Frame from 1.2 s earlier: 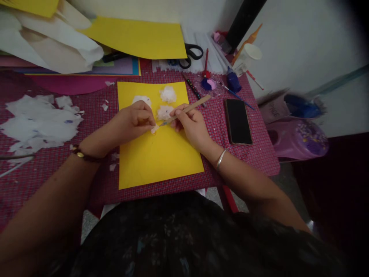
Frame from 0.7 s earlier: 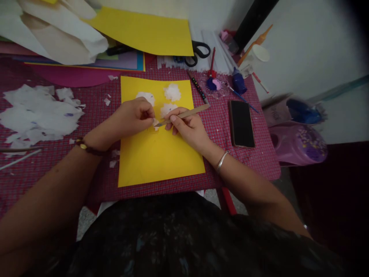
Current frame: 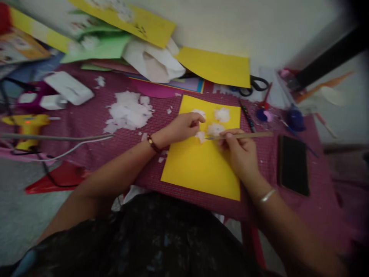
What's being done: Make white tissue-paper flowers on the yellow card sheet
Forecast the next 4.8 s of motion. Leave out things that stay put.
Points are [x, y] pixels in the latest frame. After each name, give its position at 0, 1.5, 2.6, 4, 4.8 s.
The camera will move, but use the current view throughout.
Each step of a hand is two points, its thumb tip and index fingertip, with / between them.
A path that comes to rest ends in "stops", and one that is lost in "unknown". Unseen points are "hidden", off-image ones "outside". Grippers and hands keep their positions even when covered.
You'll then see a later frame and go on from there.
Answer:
flat wooden stick tool: [241, 136] [223, 141] [235, 134] [201, 160] [242, 135]
small white tissue piece: hidden [207, 142] [200, 135] stops
left hand: [194, 127]/[201, 126] [206, 140]/[202, 142] [197, 132]/[196, 134] [195, 128]/[194, 127] [108, 78]/[115, 92]
right hand: [223, 131]/[220, 136] [205, 139]/[213, 140] [221, 129]/[211, 136] [198, 147]/[192, 149] [226, 128]/[220, 136]

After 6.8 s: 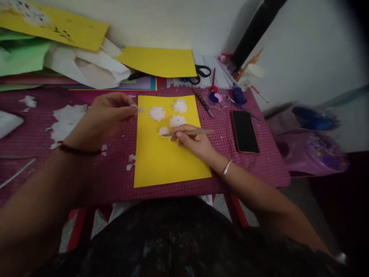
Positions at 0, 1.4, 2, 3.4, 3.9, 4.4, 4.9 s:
flat wooden stick tool: [187, 132] [186, 135] [190, 129] [172, 157] [195, 124] [192, 123] [192, 123]
small white tissue piece: [139, 110] [157, 133] [150, 130] [163, 133] [163, 133] hidden hidden
small white tissue piece: hidden [71, 155] [71, 155] [71, 155] [71, 155] [71, 158] [105, 131]
left hand: [138, 111]/[130, 108] [157, 131]/[156, 131] [152, 129]/[149, 130] [160, 125]/[158, 126] [28, 138]/[31, 141] [78, 157]/[75, 155] [112, 140]/[110, 122]
right hand: [173, 133]/[169, 136] [174, 134]/[168, 135] [177, 127]/[172, 131] [163, 147]/[163, 149] [179, 121]/[180, 127] [180, 122]/[179, 128] [178, 119]/[178, 127]

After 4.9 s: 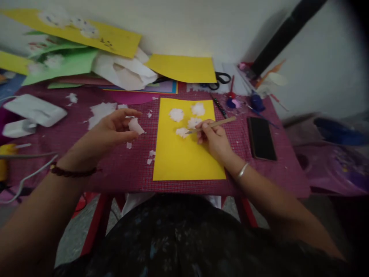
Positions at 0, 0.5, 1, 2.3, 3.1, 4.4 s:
flat wooden stick tool: [212, 125] [211, 125] [208, 128] [208, 129] [185, 155] [212, 124]
small white tissue piece: [136, 126] [167, 114] [169, 118] [181, 134] stops
left hand: [140, 135]/[139, 119] [169, 115]/[168, 115] [168, 117]/[166, 122] [181, 130]/[179, 132] [177, 125]/[178, 125] [112, 111]/[107, 110]
right hand: [200, 120]/[196, 128] [202, 120]/[196, 131] [198, 124]/[193, 132] [197, 125]/[191, 132] [178, 143]/[177, 147] [202, 120]/[197, 129]

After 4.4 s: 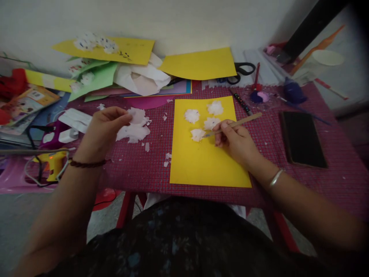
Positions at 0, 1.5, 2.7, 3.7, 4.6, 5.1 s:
white tissue piece with blue mark: hidden [192, 124] [181, 120] [185, 128] stops
left hand: [133, 118]/[128, 118] [188, 128]/[185, 129] [181, 119]/[177, 118] [188, 128]/[184, 129] stops
right hand: [220, 121]/[215, 131] [219, 123]/[217, 125] [234, 116]/[216, 126] [225, 121]/[222, 135] [217, 130]/[224, 139] [219, 126]/[219, 131]

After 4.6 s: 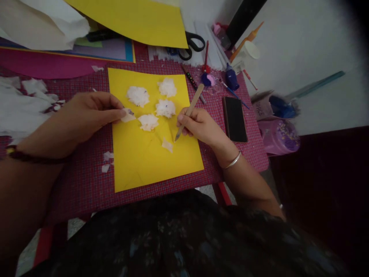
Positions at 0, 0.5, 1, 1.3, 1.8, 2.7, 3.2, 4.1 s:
flat wooden stick tool: [190, 112] [185, 115] [182, 119] [182, 117] [178, 118] [176, 115] [185, 111] [156, 155]
white tissue piece with blue mark: [128, 115] [127, 114] [129, 116] [129, 116] [129, 116] [134, 128] [147, 124] [148, 123]
white tissue square: [167, 145] [159, 136] [163, 142] stops
left hand: [130, 115]/[126, 116] [129, 115]/[125, 114] [131, 116]/[128, 116] [130, 116]/[129, 116] [130, 116]/[128, 117] [136, 127]/[135, 128] [142, 123]/[138, 124] [140, 116]/[136, 118]
right hand: [169, 116]/[178, 127] [171, 112]/[172, 117] [165, 123]/[164, 125] [164, 120]/[165, 123] [161, 120]/[159, 122] [161, 115]/[157, 119] [168, 109]/[162, 115] [150, 141]/[146, 144]

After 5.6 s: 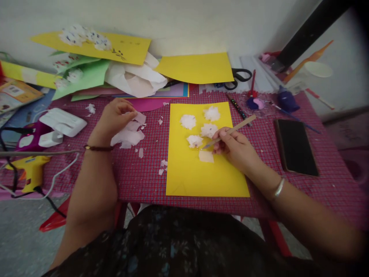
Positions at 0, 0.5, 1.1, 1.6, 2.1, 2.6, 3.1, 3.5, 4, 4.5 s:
flat wooden stick tool: [229, 132] [237, 134] [228, 138] [227, 136] [224, 139] [218, 136] [232, 131] [217, 143] [208, 168] [237, 133]
white tissue rectangle: [139, 118] [177, 131] [182, 138] [181, 138] [181, 142] [184, 144] [195, 141] [195, 140] [193, 139] [197, 140]
left hand: [139, 113]/[136, 116] [176, 129]/[172, 125] [179, 136]/[175, 134] [179, 136]/[174, 135] [180, 140]/[177, 140] [183, 141]/[180, 141] [193, 140]/[188, 141] [193, 139]/[189, 141] [191, 137]/[189, 139] [184, 134]/[185, 135]
right hand: [217, 129]/[216, 139] [218, 137]/[218, 143] [210, 140]/[210, 144] [211, 136]/[210, 140] [209, 139]/[207, 143] [204, 135]/[202, 139] [215, 128]/[210, 135] [204, 143]/[199, 146] [200, 157]/[197, 160] [220, 130]/[218, 139]

